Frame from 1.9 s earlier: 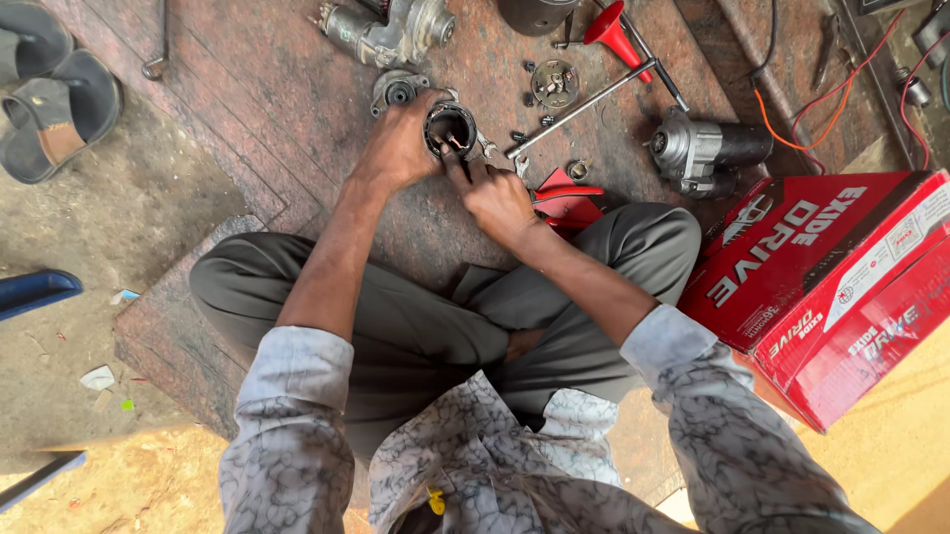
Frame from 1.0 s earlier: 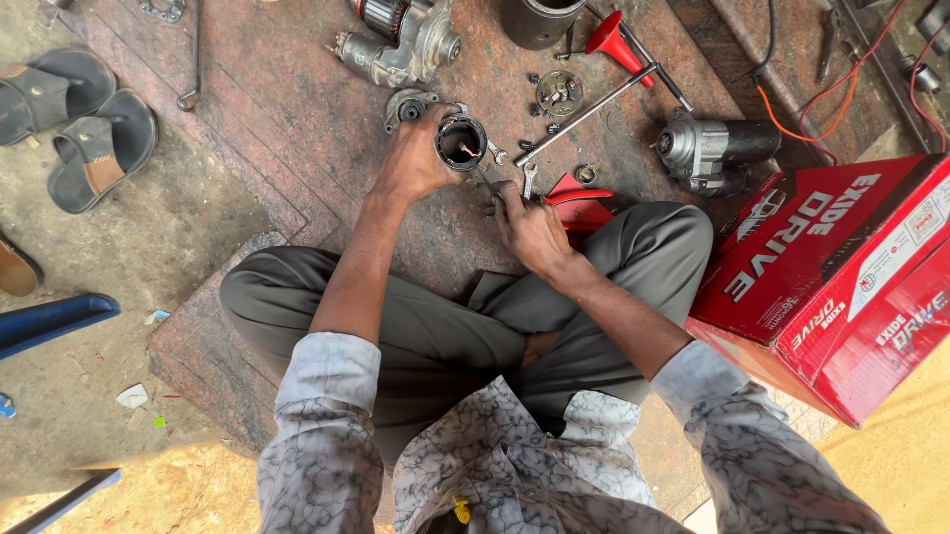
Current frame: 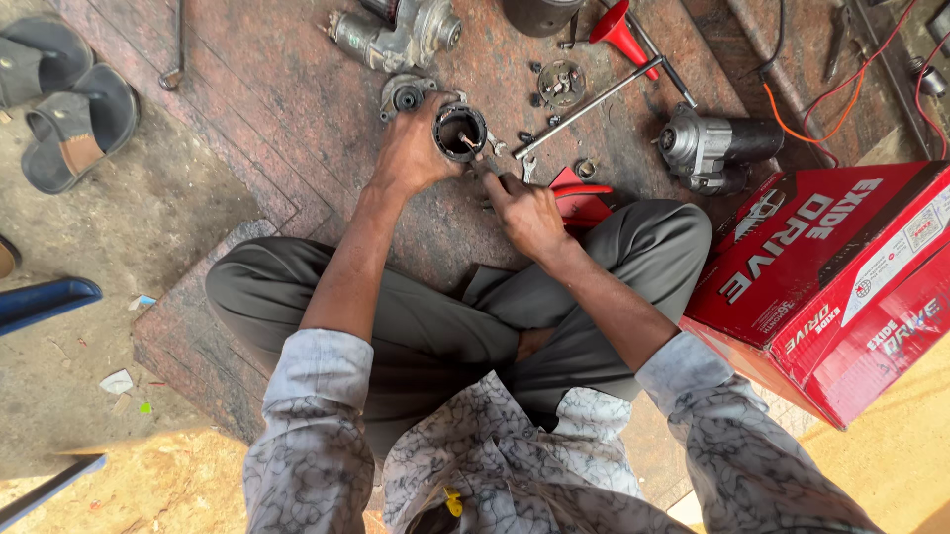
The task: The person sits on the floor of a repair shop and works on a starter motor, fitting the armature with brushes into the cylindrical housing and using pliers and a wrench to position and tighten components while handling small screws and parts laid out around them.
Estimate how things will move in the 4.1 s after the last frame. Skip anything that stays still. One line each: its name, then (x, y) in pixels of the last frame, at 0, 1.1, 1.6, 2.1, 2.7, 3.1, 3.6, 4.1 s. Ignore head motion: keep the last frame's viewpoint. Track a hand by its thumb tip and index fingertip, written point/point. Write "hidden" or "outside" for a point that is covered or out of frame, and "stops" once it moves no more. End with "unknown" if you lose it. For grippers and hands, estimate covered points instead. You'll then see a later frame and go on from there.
right hand: (502, 202)/(482, 163) (495, 196)/(488, 167) (506, 210)/(484, 172) (500, 201)/(484, 158) (490, 179)/(499, 171) (489, 178)/(496, 169) (485, 177)/(494, 172) (483, 180)/(487, 168)

